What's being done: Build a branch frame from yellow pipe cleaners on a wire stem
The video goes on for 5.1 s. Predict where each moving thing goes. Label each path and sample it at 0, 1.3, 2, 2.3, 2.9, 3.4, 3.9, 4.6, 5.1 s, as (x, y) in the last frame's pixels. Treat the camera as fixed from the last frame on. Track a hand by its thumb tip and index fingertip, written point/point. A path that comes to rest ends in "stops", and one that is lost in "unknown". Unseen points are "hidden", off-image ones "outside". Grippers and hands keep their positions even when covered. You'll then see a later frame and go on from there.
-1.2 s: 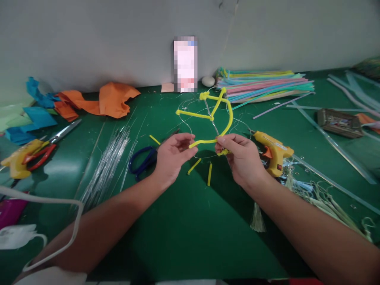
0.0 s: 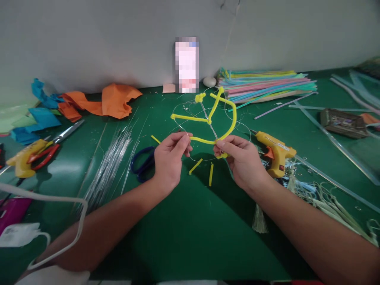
left hand: (190, 135)/(191, 137) (190, 133)/(188, 133) (191, 131)/(184, 138) (189, 132)/(188, 135) (194, 135)/(192, 132) (192, 132)/(195, 137) (199, 141)/(197, 133) (201, 135)/(193, 138) (199, 133)/(191, 138)

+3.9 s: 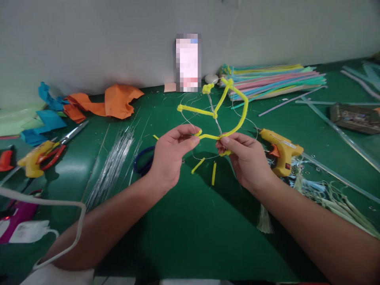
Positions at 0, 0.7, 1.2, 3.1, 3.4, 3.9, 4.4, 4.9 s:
wire frame with yellow pipe cleaners: (216, 118) (212, 120) (211, 121) (209, 143) (216, 157) (208, 168) (208, 172) (210, 172)
left hand: (200, 139)/(199, 131) (203, 134)/(195, 137) (200, 131)/(192, 137) (196, 137)/(193, 144) (204, 147)/(199, 154) (201, 143)/(202, 139) (200, 145)/(202, 147) (202, 147)/(203, 149)

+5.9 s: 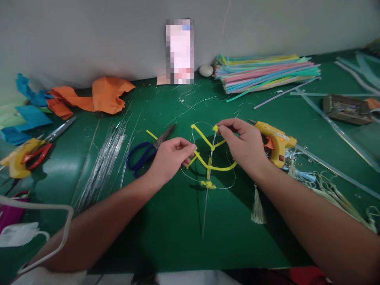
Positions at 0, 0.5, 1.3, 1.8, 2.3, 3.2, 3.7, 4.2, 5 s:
wire frame with yellow pipe cleaners: (212, 152) (209, 161) (211, 163) (211, 162) (216, 156) (213, 157) (212, 157) (212, 158) (208, 154)
left hand: (197, 145)/(193, 150) (197, 146)/(195, 150) (200, 151)/(198, 152) (199, 150)/(197, 152) (199, 151)/(197, 153) (197, 149)/(195, 152) (195, 152)/(203, 151) (193, 156)/(197, 156) (193, 146)/(190, 150)
right hand: (221, 128)/(216, 128) (201, 149)/(202, 148) (200, 153)/(203, 152) (202, 152)/(202, 151) (219, 125)/(216, 132) (214, 133)/(212, 136) stops

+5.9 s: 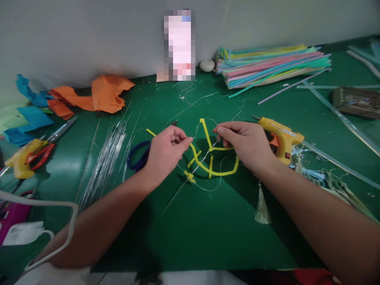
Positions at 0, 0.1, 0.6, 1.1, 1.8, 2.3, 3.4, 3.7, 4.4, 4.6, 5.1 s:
wire frame with yellow pipe cleaners: (210, 151) (210, 151) (210, 151) (211, 151) (210, 150) (213, 152) (205, 173) (206, 171) (210, 172) stops
left hand: (192, 140)/(186, 142) (192, 141)/(188, 143) (193, 143)/(189, 142) (194, 144)/(192, 142) (195, 141)/(194, 141) (202, 146)/(196, 147) (194, 144)/(194, 144) (193, 143)/(194, 144) (195, 145)/(195, 147) (196, 146)/(196, 148) (199, 146)/(199, 148)
right hand: (217, 129)/(213, 132) (217, 129)/(213, 132) (217, 129)/(214, 131) (218, 128)/(213, 130) (218, 128)/(214, 130) (218, 128)/(213, 131) (210, 152)/(203, 150) (209, 148)/(203, 148) (207, 148)/(201, 149) stops

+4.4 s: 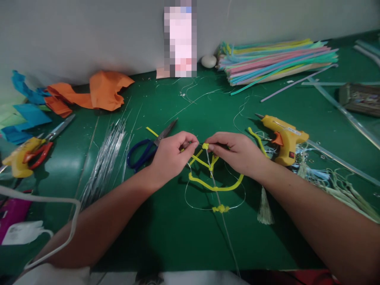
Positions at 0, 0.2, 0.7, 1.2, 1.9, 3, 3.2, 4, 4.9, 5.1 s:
wire frame with yellow pipe cleaners: (211, 171) (212, 172) (211, 171) (209, 173) (209, 174) (209, 175) (209, 176) (214, 177) (194, 145) (197, 146)
left hand: (197, 144)/(197, 145) (197, 145)/(197, 147) (200, 145)/(200, 147) (195, 137)/(198, 138) (201, 146)/(202, 146) (203, 157)/(207, 152) (203, 156)/(206, 151) (204, 153)/(205, 151) (180, 118)/(180, 114) (184, 120)/(183, 116)
right hand: (209, 146)/(203, 148) (208, 147)/(201, 150) (207, 147)/(201, 149) (210, 146)/(201, 145) (213, 146)/(202, 145) (231, 139)/(234, 147) (225, 146)/(243, 158) (223, 148)/(226, 152) (217, 139)/(217, 145) (216, 136)/(215, 142)

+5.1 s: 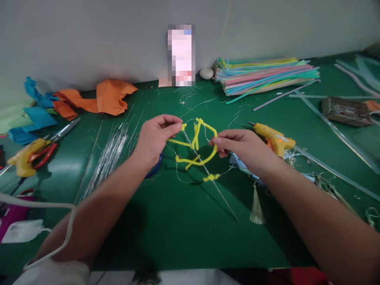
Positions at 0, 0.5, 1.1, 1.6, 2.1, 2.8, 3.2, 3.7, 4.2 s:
wire frame with yellow pipe cleaners: (195, 150) (196, 149) (196, 151) (196, 151) (192, 151) (208, 123) (203, 125) stops
left hand: (183, 126)/(182, 122) (184, 126)/(181, 122) (186, 127)/(182, 123) (186, 127)/(182, 123) (184, 126)/(181, 122) (199, 140)/(199, 140) (205, 142)/(201, 144) (204, 144)/(197, 152) (204, 143)/(196, 150)
right hand: (211, 141)/(211, 146) (213, 141)/(208, 142) (211, 141)/(208, 143) (211, 143)/(210, 143) (205, 151)/(204, 151) (220, 128)/(222, 131) (213, 136)/(214, 136) (214, 134)/(219, 140) (218, 131)/(220, 128)

